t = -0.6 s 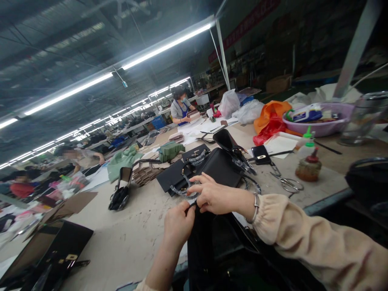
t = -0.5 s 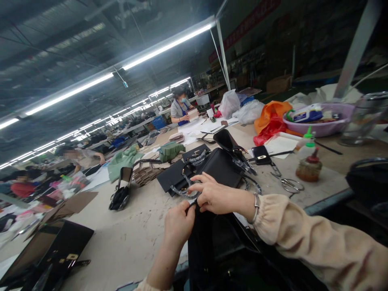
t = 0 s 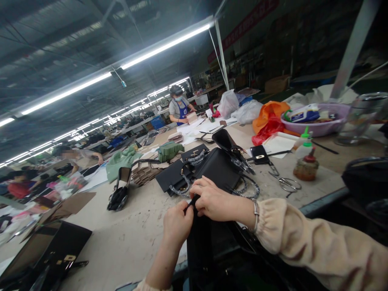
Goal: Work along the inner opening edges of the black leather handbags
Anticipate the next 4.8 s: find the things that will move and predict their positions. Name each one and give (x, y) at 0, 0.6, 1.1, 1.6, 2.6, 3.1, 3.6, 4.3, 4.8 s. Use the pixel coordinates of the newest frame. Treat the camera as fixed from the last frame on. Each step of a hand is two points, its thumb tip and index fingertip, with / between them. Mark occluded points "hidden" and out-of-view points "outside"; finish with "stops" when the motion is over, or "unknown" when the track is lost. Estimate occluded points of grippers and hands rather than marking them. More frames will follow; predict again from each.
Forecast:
black leather handbag: (212, 247) (209, 243) (210, 240) (212, 237) (215, 239) (221, 235) (199, 249) (196, 224) (195, 223)
left hand: (189, 207)/(190, 214) (192, 204)/(194, 209) (192, 205)/(193, 211) (195, 198)/(194, 208) (196, 195)/(193, 203) (183, 203)/(184, 213) (167, 240)/(167, 256) (188, 210)/(186, 203) (192, 209)/(192, 206)
right hand: (199, 214)/(200, 213) (197, 197)/(202, 198) (198, 195)/(202, 195) (200, 191)/(204, 192) (243, 254)/(234, 213) (243, 218)/(235, 200) (214, 216)/(208, 211) (199, 201)/(195, 198) (197, 205)/(195, 202)

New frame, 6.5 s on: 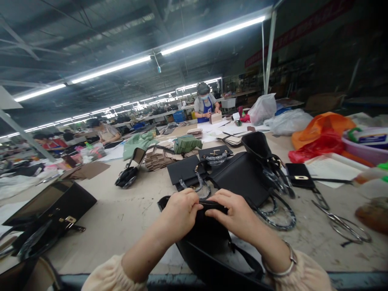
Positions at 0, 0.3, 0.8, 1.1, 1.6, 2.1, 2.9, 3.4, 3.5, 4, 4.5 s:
black leather handbag: (206, 241) (205, 241) (209, 240) (215, 240) (212, 242) (211, 240) (210, 241) (209, 239) (208, 239) (208, 240) (209, 242)
left hand: (199, 204)/(199, 210) (199, 204)/(198, 211) (200, 207)/(197, 214) (206, 205)/(200, 211) (206, 203)/(199, 212) (204, 203)/(200, 211) (204, 204)/(200, 211) (203, 206)/(195, 212) (199, 205)/(194, 210) (197, 200)/(191, 207) (200, 200)/(193, 207)
right hand: (208, 213)/(205, 207) (208, 207)/(205, 209) (222, 207)/(226, 216) (226, 206)/(230, 215) (223, 211)/(212, 205) (225, 218)/(215, 196) (213, 213)/(211, 199) (213, 203)/(212, 208) (213, 203)/(212, 208) (213, 203)/(213, 210) (214, 212)/(221, 219)

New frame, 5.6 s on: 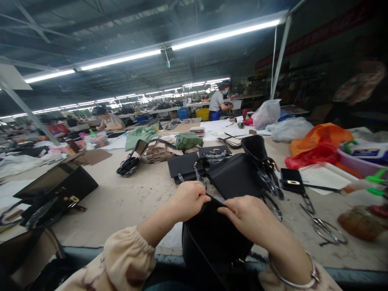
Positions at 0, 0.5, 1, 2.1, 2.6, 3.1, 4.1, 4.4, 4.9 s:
black leather handbag: (216, 242) (213, 257) outside (212, 267) (212, 270) (210, 273) (217, 285) (214, 283) (214, 277)
left hand: (209, 197)/(202, 203) (211, 206)/(204, 207) (219, 228)/(213, 226) (210, 214)/(207, 218) (212, 210)/(211, 212) (211, 211)/(208, 215) (197, 247)/(190, 200) (175, 226)/(195, 191) (201, 210)/(210, 195)
right hand: (221, 207)/(230, 217) (223, 214)/(234, 229) (227, 248)/(233, 254) (223, 220)/(233, 238) (222, 218)/(234, 238) (217, 225)/(231, 241) (209, 216)/(214, 225) (218, 222)/(222, 232) (216, 218)/(219, 226)

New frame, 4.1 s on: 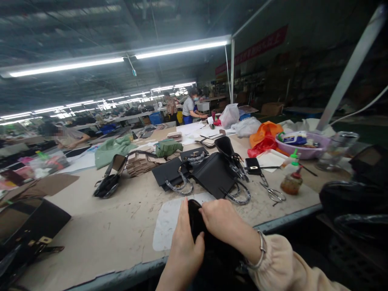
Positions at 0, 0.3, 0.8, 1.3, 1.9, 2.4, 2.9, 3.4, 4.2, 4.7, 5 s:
black leather handbag: (215, 251) (213, 250) (213, 248) (209, 245) (208, 245) (208, 247) (209, 247) (209, 246) (209, 242) stops
left hand: (197, 232)/(186, 200) (178, 223)/(188, 192) (195, 206)/(200, 192) (196, 201)/(199, 200) (197, 196)/(198, 198) (197, 196)/(198, 198) (197, 202)/(199, 204) (195, 197)/(197, 200) (196, 194)/(197, 196) stops
right hand: (202, 207)/(206, 213) (208, 209)/(213, 216) (207, 207)/(210, 213) (207, 205)/(213, 212) (207, 204)/(214, 213) (207, 203)/(214, 212) (208, 204)/(214, 209) (207, 202)/(214, 209) (201, 198)/(211, 205) (201, 201)/(209, 206) (202, 197)/(211, 205)

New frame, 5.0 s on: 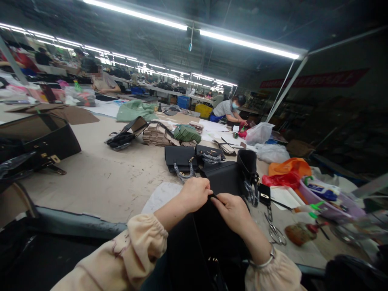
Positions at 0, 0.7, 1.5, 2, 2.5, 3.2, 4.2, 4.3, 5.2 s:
black leather handbag: (205, 245) (205, 246) (209, 228) (210, 226) (203, 230) (199, 226) (201, 219) (201, 218) (203, 222)
left hand: (211, 190)/(208, 192) (212, 190)/(209, 192) (211, 197)/(214, 183) (197, 204)/(208, 188) (192, 199)/(200, 189) (198, 199)/(199, 203) (205, 189)/(200, 194) (203, 189)/(199, 194) (206, 187)/(203, 190)
right hand: (214, 198)/(219, 210) (215, 201)/(223, 215) (213, 196)/(214, 206) (218, 196)/(217, 205) (221, 203)/(217, 210) (213, 197)/(210, 205) (212, 195)/(214, 209) (211, 196)/(214, 209) (212, 191)/(217, 204)

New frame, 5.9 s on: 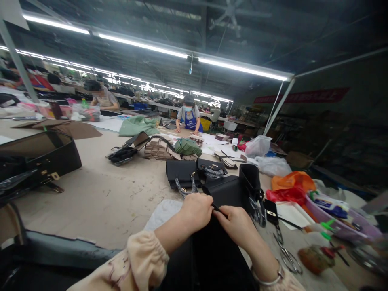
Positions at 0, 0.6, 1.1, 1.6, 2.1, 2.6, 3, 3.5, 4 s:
black leather handbag: (209, 253) (209, 253) (211, 250) (207, 250) (195, 252) (197, 255) (204, 257) (203, 256) (206, 255)
left hand: (211, 206)/(209, 208) (212, 207)/(209, 208) (209, 207)/(208, 209) (201, 217)/(196, 212) (185, 215)/(183, 217) (188, 213)/(185, 212) (202, 218)/(197, 211) (200, 210)/(197, 210) (200, 209)/(200, 210)
right hand: (216, 209)/(222, 223) (218, 210)/(223, 223) (217, 208)/(218, 218) (217, 208)/(216, 215) (215, 209)/(214, 215) stops

